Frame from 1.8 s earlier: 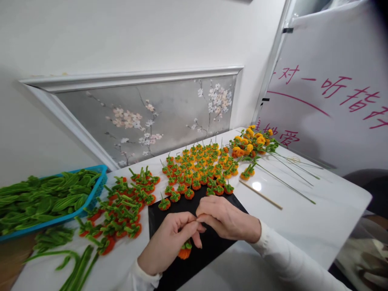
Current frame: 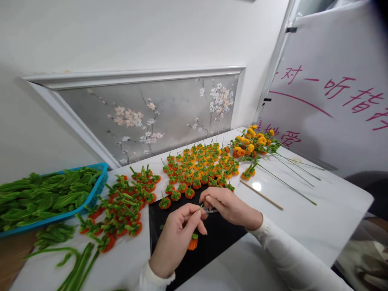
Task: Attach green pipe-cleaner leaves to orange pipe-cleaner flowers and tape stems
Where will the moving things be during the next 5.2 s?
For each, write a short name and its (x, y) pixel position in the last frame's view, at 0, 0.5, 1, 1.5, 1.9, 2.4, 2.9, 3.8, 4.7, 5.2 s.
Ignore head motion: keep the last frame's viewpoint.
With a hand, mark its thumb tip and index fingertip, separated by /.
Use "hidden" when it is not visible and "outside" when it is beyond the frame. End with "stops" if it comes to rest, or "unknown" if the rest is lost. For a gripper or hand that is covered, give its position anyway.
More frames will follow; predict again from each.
orange pipe-cleaner flower with thin stem: (209, 195) (209, 195) (209, 195) (209, 195) (209, 195) (209, 195) hidden hidden (191, 242) (211, 195)
left hand: (202, 211)/(206, 221) (199, 214)/(203, 225) (180, 203)/(181, 191) (176, 201)/(179, 190) (178, 201)/(181, 193) (199, 210)/(204, 205) (202, 213)/(205, 214) (203, 220)/(205, 223) (202, 217)/(206, 237) (178, 204)/(182, 195)
right hand: (208, 197)/(203, 203) (201, 211)/(204, 216) (207, 188)/(209, 191) (202, 184)/(204, 187) (215, 176)/(211, 174) (214, 188)/(222, 192) (204, 211)/(215, 216) (205, 215)/(208, 222) (205, 213)/(209, 221) (216, 187)/(222, 194)

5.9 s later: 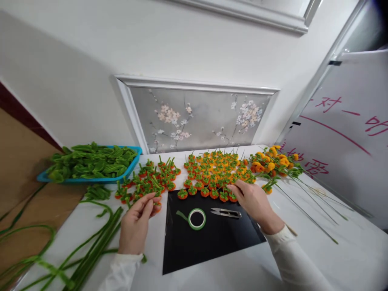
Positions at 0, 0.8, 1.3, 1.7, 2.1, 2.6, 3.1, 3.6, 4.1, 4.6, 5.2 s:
orange pipe-cleaner flower with thick green stem: (156, 206) (157, 209) (165, 210) (171, 214) (179, 215) (190, 222) (195, 223) (197, 223) (197, 224) (197, 229) (198, 228)
roll of green floral tape: (196, 219) (196, 219) (196, 219) (194, 214) (205, 211) (207, 218) (216, 219) stops
left hand: (154, 199)/(154, 194) (152, 212)/(154, 207) (164, 209)/(163, 208) (174, 218)/(173, 212) (185, 226)/(180, 207) (194, 230)/(192, 222) (197, 233)/(197, 220) (198, 232)/(199, 221) (198, 231)/(200, 222) (198, 233)/(200, 230) (198, 235)/(201, 231)
right hand: (229, 186)/(238, 194) (195, 227)/(190, 224) (215, 213)/(209, 209) (189, 226)/(190, 216) (210, 220)/(200, 214) (205, 227)/(201, 229) (205, 224)/(202, 222) (204, 227)/(202, 228) stops

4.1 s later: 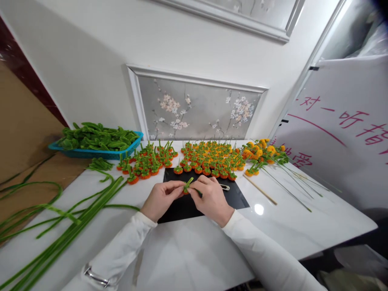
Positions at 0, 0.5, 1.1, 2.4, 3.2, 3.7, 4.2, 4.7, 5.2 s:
orange pipe-cleaner flower with thick green stem: (186, 189) (186, 193) (186, 192) (186, 194) (182, 199) (186, 193) (185, 190) (184, 198) (182, 195)
left hand: (185, 188)/(188, 185) (185, 190)/(188, 190) (185, 191)/(188, 190) (186, 196)/(185, 186) (185, 190)/(186, 189) (188, 192)/(187, 189) (190, 194)/(188, 185) (186, 186)/(189, 191) (190, 193)/(187, 196)

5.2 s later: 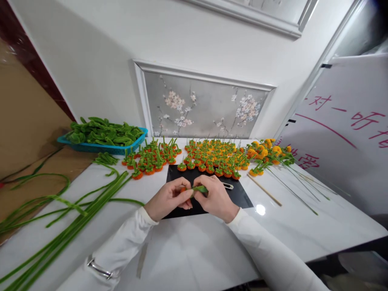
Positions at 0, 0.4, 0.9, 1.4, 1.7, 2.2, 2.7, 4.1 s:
left hand: (194, 189)/(191, 193) (192, 190)/(189, 192) (192, 188)/(188, 195) (192, 187)/(189, 183) (191, 185)/(190, 182) (193, 189)/(191, 183) (191, 191)/(192, 186) (189, 192)/(194, 187)

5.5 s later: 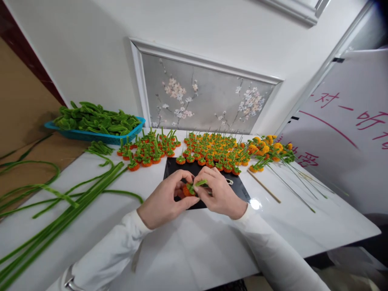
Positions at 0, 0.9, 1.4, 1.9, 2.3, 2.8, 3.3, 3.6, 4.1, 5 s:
orange pipe-cleaner flower with thick green stem: (189, 191) (188, 199) (187, 195) (190, 194) (188, 195) (185, 197) (186, 191) (187, 195) stops
left hand: (197, 195)/(195, 186) (191, 190)/(190, 184) (192, 182)/(190, 186) (195, 183)/(190, 191) (195, 187)/(188, 193) (193, 190)/(185, 194) (192, 188)/(187, 193) (192, 190)/(186, 196) (191, 191)/(185, 198) (194, 191)/(191, 194)
right hand: (199, 187)/(196, 188) (194, 193)/(193, 196) (194, 190)/(193, 193) (193, 189)/(194, 191) (192, 189)/(194, 189) (195, 188)/(194, 188) (195, 184)/(192, 181) (191, 185)/(189, 183) (191, 182)/(186, 179) (191, 189)/(192, 182)

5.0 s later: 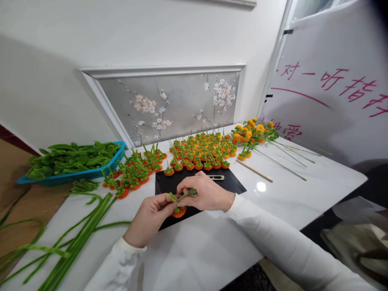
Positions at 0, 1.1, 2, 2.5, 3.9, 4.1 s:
orange pipe-cleaner flower with thick green stem: (178, 210) (179, 208) (173, 200) (176, 205) (176, 216) (178, 209)
left hand: (182, 205)/(181, 208) (182, 205)/(178, 198) (182, 204)/(181, 196) (184, 205)/(183, 207) (180, 210)/(183, 212) (175, 206)/(182, 194)
right hand: (180, 203)/(179, 196) (180, 197)/(183, 199) (181, 194)/(183, 196) (180, 198)/(178, 201) (180, 199)/(177, 205) (180, 197)/(181, 200)

